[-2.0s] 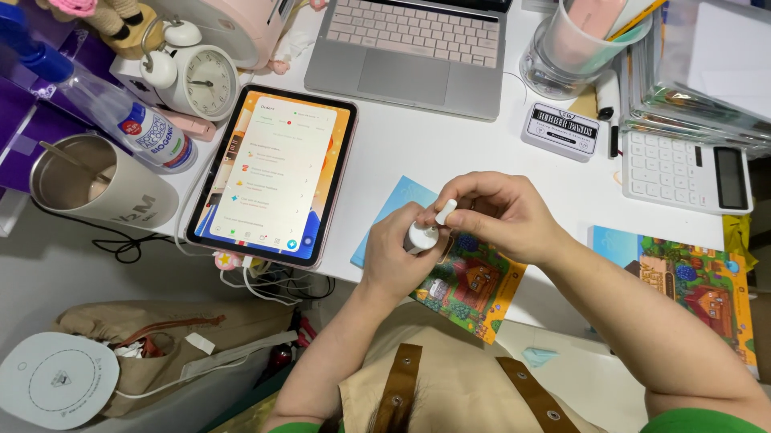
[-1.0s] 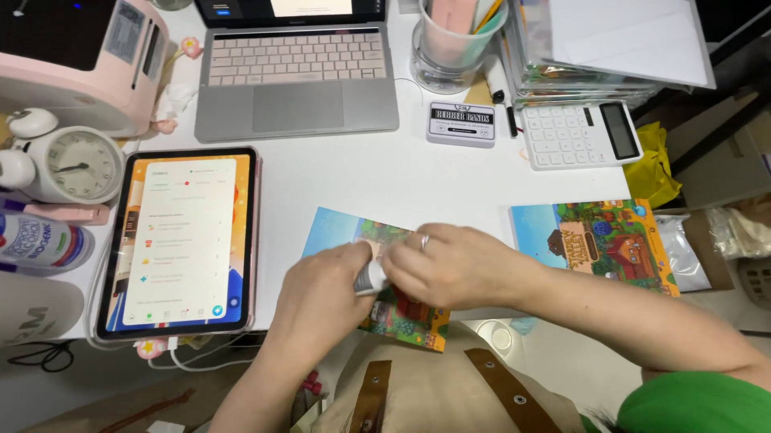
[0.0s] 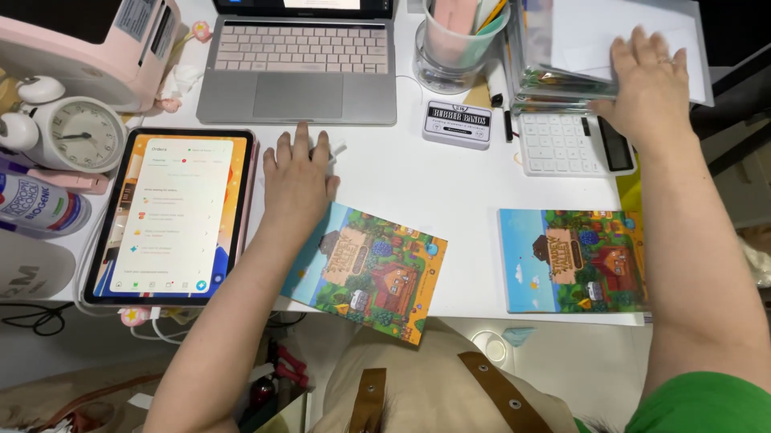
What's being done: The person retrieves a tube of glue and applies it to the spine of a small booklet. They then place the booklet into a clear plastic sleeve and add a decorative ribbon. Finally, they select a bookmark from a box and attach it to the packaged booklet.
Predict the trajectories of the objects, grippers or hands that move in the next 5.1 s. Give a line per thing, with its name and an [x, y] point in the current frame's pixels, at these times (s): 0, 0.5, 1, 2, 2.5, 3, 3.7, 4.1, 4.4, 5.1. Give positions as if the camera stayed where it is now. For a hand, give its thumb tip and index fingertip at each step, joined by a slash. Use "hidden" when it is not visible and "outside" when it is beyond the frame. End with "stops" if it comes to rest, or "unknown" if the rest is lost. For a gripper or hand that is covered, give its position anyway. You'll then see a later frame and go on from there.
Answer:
clear sleeves with white sheets: [620, 42] [652, 51] [495, 161] [247, 159] [248, 140] stops
packaged booklet with orange ribbon: hidden hidden [596, 33] [596, 33] [590, 35] [589, 34] [597, 32] [594, 37] [611, 28] [675, 3]
left hand: [335, 178]/[321, 134] [475, 168]/[482, 171] [414, 212]/[406, 177] [229, 208]/[162, 224] [251, 194]/[180, 181] [464, 201]/[463, 173] [597, 89]/[615, 52] [606, 80]/[619, 59] [636, 81]/[648, 59] [699, 96]/[703, 36]
right hand: [593, 104]/[621, 33] [674, 100]/[652, 71] [561, 223]/[538, 208] [624, 107]/[632, 82] [690, 67]/[662, 100] [686, 70]/[669, 81] [726, 81]/[735, 73] [702, 73]/[703, 66] [690, 72]/[687, 65] [730, 12]/[720, 4]

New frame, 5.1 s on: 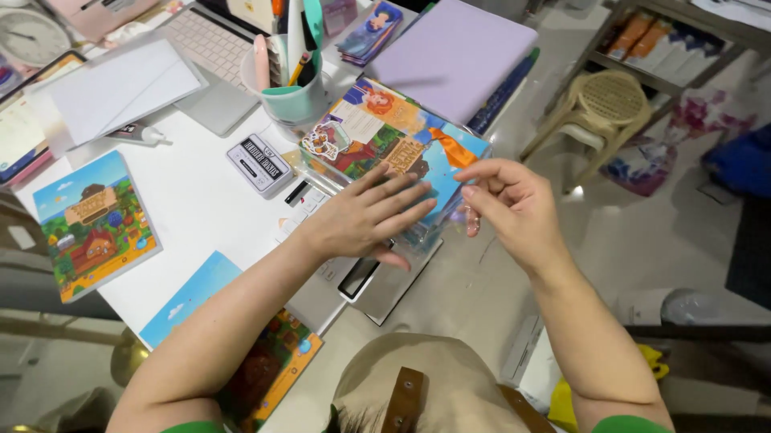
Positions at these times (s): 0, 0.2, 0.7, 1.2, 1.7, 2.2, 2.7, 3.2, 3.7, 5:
packaged booklet with orange ribbon: [395, 147] [396, 137] [395, 116] [376, 131] [376, 142] [391, 138] [341, 232] [217, 345] [265, 372] [265, 372]
packaged booklet with white card and stickers: hidden hidden hidden hidden hidden hidden [379, 135] [393, 162] [395, 168] [289, 408]
bookmark with purple ribbon: hidden hidden hidden hidden hidden hidden [392, 134] [403, 138] [406, 142] [250, 376]
left hand: [417, 262]/[437, 201] [433, 249]/[435, 176] [389, 174]/[407, 147] [388, 191]/[413, 169] [397, 203]/[414, 183] [359, 229]/[323, 176] [325, 280]/[304, 256] [199, 372]/[189, 368] [287, 290]/[275, 286] outside
right hand: [467, 191]/[458, 177] [460, 172]/[449, 156] [508, 132]/[488, 117] [425, 133]/[419, 113] [424, 135]/[427, 125] [455, 131]/[431, 125] [438, 187]/[399, 170] [453, 171]/[457, 137] [474, 175]/[473, 155] [332, 279]/[310, 259]

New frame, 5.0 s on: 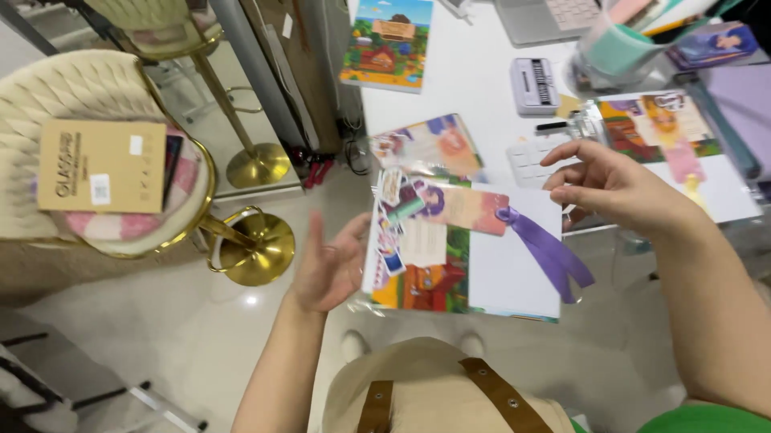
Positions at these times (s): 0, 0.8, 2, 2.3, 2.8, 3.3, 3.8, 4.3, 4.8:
packaged booklet with white card and stickers: [464, 250] [380, 174] [392, 147] [395, 150] [390, 124] [347, 47] [383, 136] [418, 164] [418, 164]
bookmark with purple ribbon: [455, 207] [385, 139] [399, 77] [431, 117] [460, 119] [471, 71] [458, 53] stops
left hand: [325, 221]/[392, 214] [329, 130]/[347, 120] [367, 79]/[397, 88] [372, 85]/[399, 89] [359, 69]/[380, 68] [308, 9]/[328, 7] [367, 75]/[386, 80] [432, 92]/[447, 68] [590, 174]/[655, 143]
right hand: [557, 193]/[547, 167] [518, 197]/[543, 168] [426, 140]/[431, 146] [492, 175]/[493, 183] [510, 164]/[539, 156] [506, 101]/[510, 95] [600, 210]/[608, 206] [647, 252]/[617, 255] [718, 234]/[672, 239]

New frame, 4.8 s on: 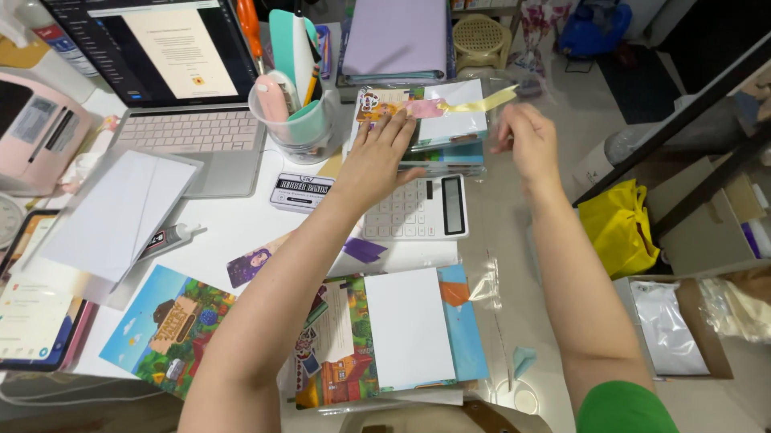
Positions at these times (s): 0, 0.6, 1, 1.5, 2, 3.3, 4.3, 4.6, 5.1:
packaged booklet with yellow ribbon: [422, 117] [439, 68] [421, 64] [413, 121] [429, 137] hidden hidden hidden hidden
left hand: [420, 174]/[413, 122] [390, 102]/[396, 86] [374, 108]/[397, 62] [409, 169]/[409, 164] [413, 210]/[434, 208] outside outside outside outside
right hand: [507, 112]/[500, 140] [456, 177]/[456, 136] [455, 169]/[448, 145] [474, 172]/[475, 172] [553, 288]/[548, 277] outside outside outside outside

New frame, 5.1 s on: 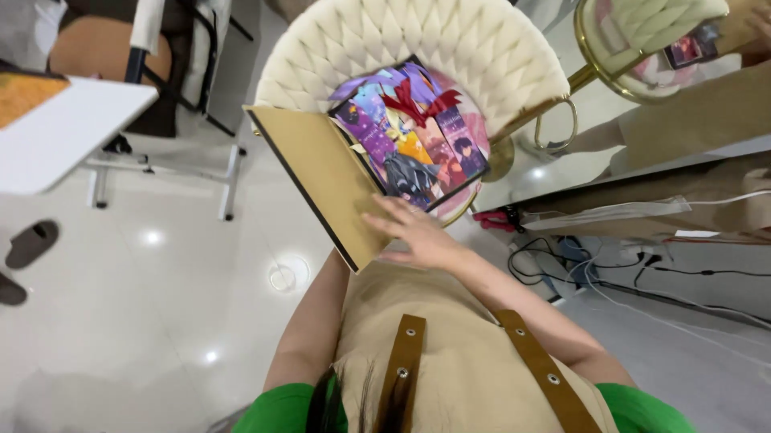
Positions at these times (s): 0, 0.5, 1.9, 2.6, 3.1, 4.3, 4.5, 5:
brown Glass Pro box: [404, 144] [397, 163] stops
cream swivel chair: [412, 96] [401, 104] [420, 126] stops
purple bookmarks with gray ribbons: [371, 138] [371, 138] [367, 197] [340, 176] [330, 171] [331, 160] stops
bookmark with pink ribbon: hidden hidden [355, 169] [371, 205] [361, 183] [337, 189] [349, 189] [367, 194]
orange bookmark with yellow ribbon: [412, 148] [412, 148] [412, 148] [412, 148] [412, 148] [380, 180] [378, 179] [372, 176]
left hand: [360, 219]/[353, 221] [336, 201]/[351, 200] [390, 230]/[356, 189] [356, 199]/[342, 168] [341, 205]/[344, 177] [345, 207]/[332, 193] [354, 211]/[341, 193] [388, 204]/[356, 180]
right hand: [379, 260]/[365, 221] [371, 258]/[349, 251] [377, 185]/[361, 178] [367, 195]/[366, 173] [368, 152]/[367, 154] [378, 171]/[388, 138] [378, 160]/[385, 152] [377, 176]/[376, 172]

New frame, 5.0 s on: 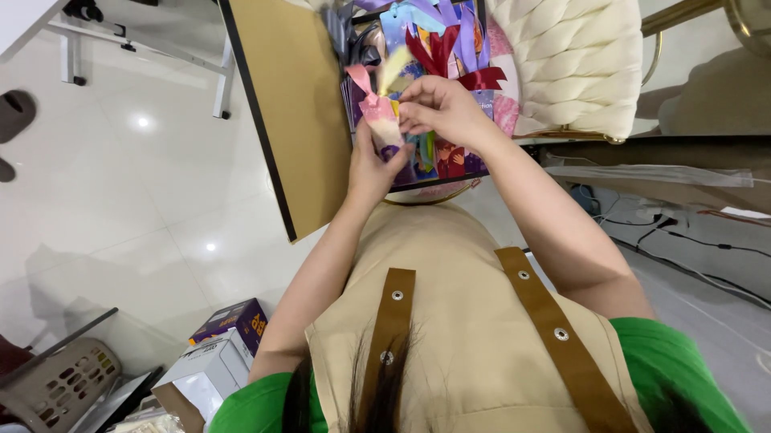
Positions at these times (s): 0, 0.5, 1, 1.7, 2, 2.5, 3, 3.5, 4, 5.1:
bookmark with pink ribbon: [384, 130] [326, 142] [314, 147] [333, 134] [335, 137] [335, 137] [342, 138] [354, 132] [373, 124] hidden
orange bookmark with yellow ribbon: [396, 114] [330, 137] [314, 142] [336, 122] [335, 127] [338, 126] [350, 126] [362, 122] [381, 117] hidden
blue bookmarks with peach ribbons: [379, 134] [382, 128] [371, 131] [333, 92] [323, 102] [329, 102] [357, 106] [370, 110] [385, 111] hidden
blue bookmarks with light blue ribbons: [397, 49] [397, 49] [397, 49] [397, 60] [396, 70] [387, 78] [394, 66] [405, 84] [405, 84] hidden
left hand: [408, 146]/[373, 110] [346, 138]/[320, 110] [346, 138]/[314, 115] [370, 135]/[336, 120] [368, 135]/[344, 124] [368, 134]/[342, 122] [378, 136]/[347, 122] [393, 140]/[358, 126] [402, 138]/[361, 111] [404, 145]/[401, 102]
right hand: [401, 111]/[401, 106] [384, 130]/[392, 86] [379, 122]/[391, 103] [390, 95]/[391, 86] [383, 94]/[422, 47] [388, 98]/[399, 55] [385, 115]/[387, 79] [409, 117]/[424, 89] [444, 81]/[453, 75] [475, 110]/[486, 107]

